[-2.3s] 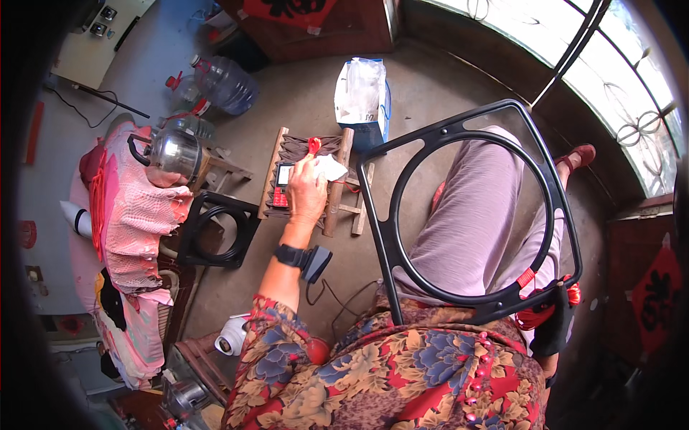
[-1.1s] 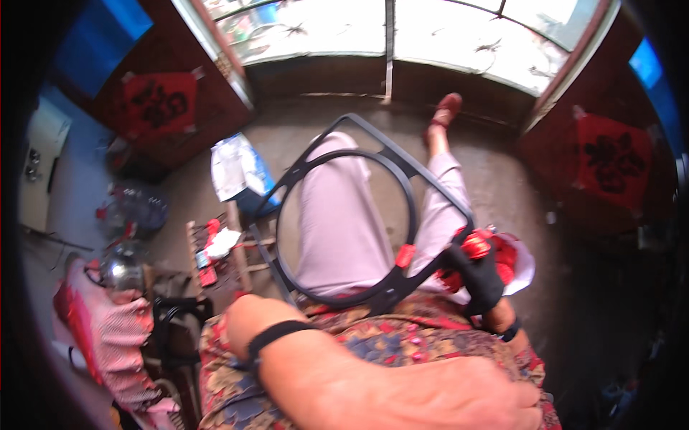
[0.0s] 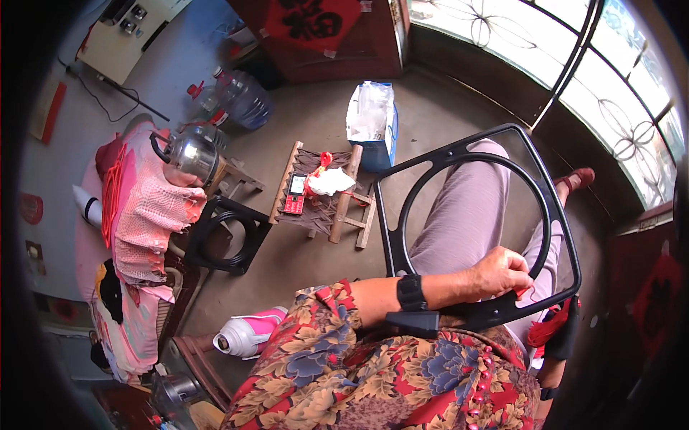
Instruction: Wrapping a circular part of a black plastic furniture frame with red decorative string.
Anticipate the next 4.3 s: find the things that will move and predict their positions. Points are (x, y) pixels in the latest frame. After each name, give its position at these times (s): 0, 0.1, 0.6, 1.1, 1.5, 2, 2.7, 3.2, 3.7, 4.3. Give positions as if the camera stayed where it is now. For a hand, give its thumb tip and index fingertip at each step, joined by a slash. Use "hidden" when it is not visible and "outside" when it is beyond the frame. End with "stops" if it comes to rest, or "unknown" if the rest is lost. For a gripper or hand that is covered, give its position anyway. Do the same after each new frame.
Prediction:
black plastic frame with circular opening: (476, 226) (477, 222) (490, 231) (499, 231) (485, 229) stops
hank of red string: (549, 326) (547, 322) (526, 253) (540, 283) (577, 337) (578, 359) (564, 345) (533, 242) (540, 290) (586, 359)
left hand: (531, 282)/(526, 287) (533, 278)/(528, 284) (532, 300)/(527, 311) (523, 276)/(523, 283) (512, 263)/(515, 266) (510, 264)/(511, 266) (510, 259)/(509, 267) (533, 288)/(528, 297) (529, 282)/(531, 285) (514, 263)/(517, 270)
right hand: (575, 302)/(566, 300) (569, 295)/(562, 293) (529, 294)/(532, 277) (548, 271)/(540, 248) (608, 329)/(602, 325) (603, 351)/(600, 344) (589, 331)/(581, 326) (549, 268)/(557, 249) (558, 278)/(549, 259) (609, 344)/(603, 342)

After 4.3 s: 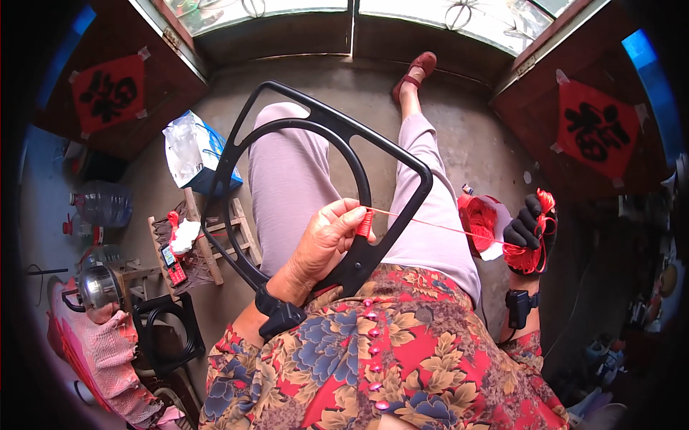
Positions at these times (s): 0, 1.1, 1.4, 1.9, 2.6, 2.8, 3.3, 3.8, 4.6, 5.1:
hank of red string: (530, 239) (381, 229) (399, 225) (527, 233) (415, 233) (412, 236) (485, 241) (397, 166) (418, 196) (488, 243)
left hand: (358, 209)/(369, 212) (366, 218)/(378, 203) (372, 222)/(381, 228) (368, 210)/(378, 219) (372, 210)/(377, 211) (367, 215)/(370, 218) (371, 214)/(383, 221) (402, 219)/(408, 233) (375, 218)/(383, 228) (370, 218)/(374, 220)
right hand: (549, 208)/(538, 212) (389, 172)/(338, 171) (400, 196)/(372, 185) (543, 203)/(531, 202) (398, 253)/(391, 215) (397, 256)/(389, 222) (478, 226)/(475, 211) (435, 176)/(432, 159) (470, 199)/(446, 193) (507, 218)/(485, 210)

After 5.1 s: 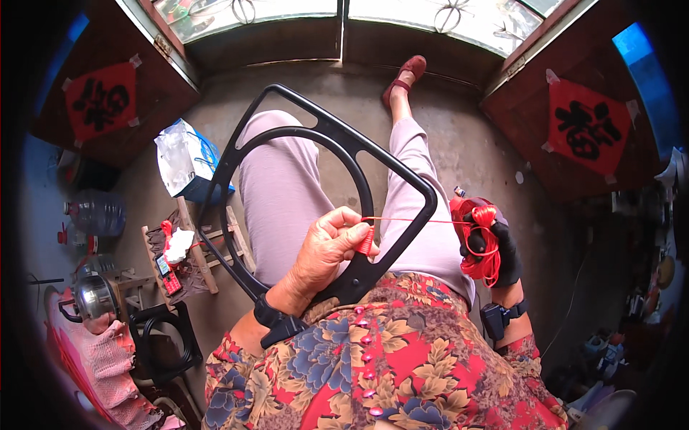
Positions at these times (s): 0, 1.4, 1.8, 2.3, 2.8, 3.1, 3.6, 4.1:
black plastic frame with circular opening: (307, 202) (310, 198) (306, 198) (292, 204) (305, 201) (316, 198) (310, 198) (307, 199)
hank of red string: (480, 245) (379, 229) (388, 214) (528, 247) (480, 220) (339, 180) (387, 230) (520, 239)
left hand: (361, 224)/(365, 226) (362, 223)/(373, 213) (356, 217)/(367, 224) (347, 209)/(358, 215) (357, 215)/(360, 221) (372, 224)/(380, 232) (367, 225)/(377, 218) (364, 219)/(372, 228)
right hand: (499, 220)/(477, 212) (379, 196)/(345, 187) (408, 190)/(386, 181) (549, 222)/(538, 217) (490, 197)/(487, 191) (388, 171)/(371, 156) (381, 208)/(349, 187) (540, 215)/(530, 211)

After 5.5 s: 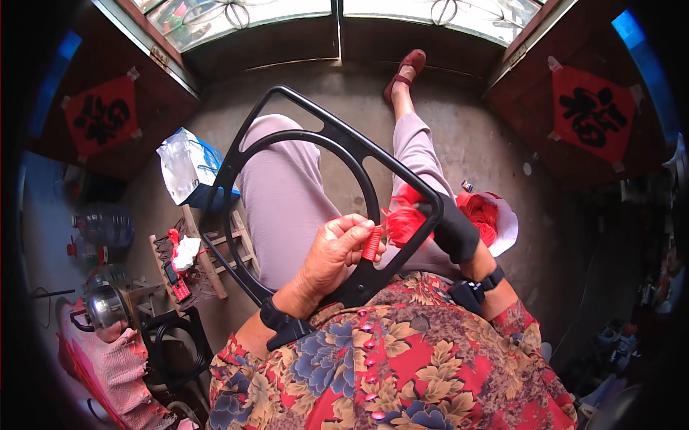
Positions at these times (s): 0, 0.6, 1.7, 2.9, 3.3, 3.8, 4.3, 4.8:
hank of red string: (406, 218) (511, 230) (421, 214) (388, 228) (417, 214) (497, 230) (339, 202) (396, 232)
left hand: (367, 223)/(375, 229) (368, 217)/(375, 221) (367, 221)/(379, 223) (367, 225)/(378, 216) (369, 220)/(378, 227) (369, 215)/(374, 215) (374, 227)/(390, 229) (369, 222)/(380, 218)
right hand: (427, 208)/(412, 195) (530, 210)/(514, 203) (436, 200)/(425, 192) (388, 186)/(348, 183) (440, 197)/(425, 191) (517, 202)/(497, 199) (382, 202)/(369, 179) (397, 208)/(372, 192)

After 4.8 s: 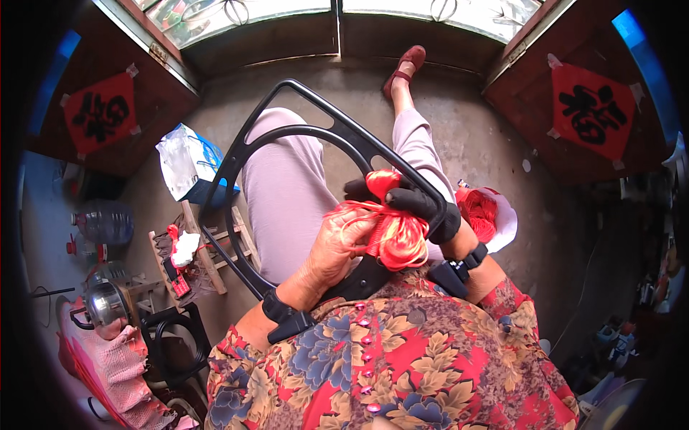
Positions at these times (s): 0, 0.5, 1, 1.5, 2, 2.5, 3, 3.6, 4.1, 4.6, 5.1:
black plastic frame with circular opening: (314, 198) (314, 197) (315, 200) (308, 203) (308, 206) (310, 204) (318, 199) (319, 198) (292, 206) (302, 205) (315, 202)
hank of red string: (394, 226) (509, 229) (447, 234) (403, 223) (453, 228) (483, 222) (368, 172) (398, 222) (516, 224) (480, 214) (367, 234)
left hand: (367, 216)/(378, 212) (368, 211)/(378, 216) (377, 214)/(382, 218) (376, 220)/(382, 227) (377, 222)/(382, 231) (370, 216)/(377, 224) (377, 219)/(390, 227) (371, 220)/(383, 220) (348, 210)/(360, 220) (356, 213)/(361, 216) (364, 231)/(376, 224)
right hand: (395, 202)/(370, 186) (529, 198)/(512, 205) (429, 239)/(429, 214) (400, 236)/(392, 214) (437, 225)/(433, 204) (478, 221)/(488, 208) (404, 164)/(398, 150) (397, 199)/(378, 188) (535, 196)/(518, 193) (489, 190)/(485, 184) (394, 205)/(369, 193)

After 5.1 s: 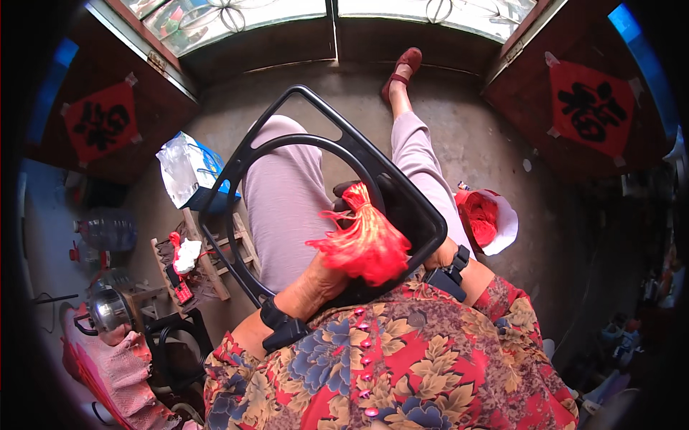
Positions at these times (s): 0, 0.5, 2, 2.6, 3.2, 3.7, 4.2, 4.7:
hank of red string: (364, 239) (396, 221) (387, 233) (487, 222) (426, 173) (377, 236) (445, 215) (462, 217)
left hand: (362, 236)/(374, 228) (362, 224)/(371, 223) (363, 232)/(377, 221) (369, 224)/(374, 230) (371, 222)/(374, 225) (365, 236)/(374, 221) (365, 220)/(374, 226) (366, 217)/(371, 219)
right hand: (391, 209)/(366, 197) (411, 209)/(399, 192) (385, 199)/(347, 195) (507, 198)/(485, 190) (429, 169)/(431, 156) (394, 192)/(353, 188) (471, 198)/(454, 194) (475, 188)/(467, 182)

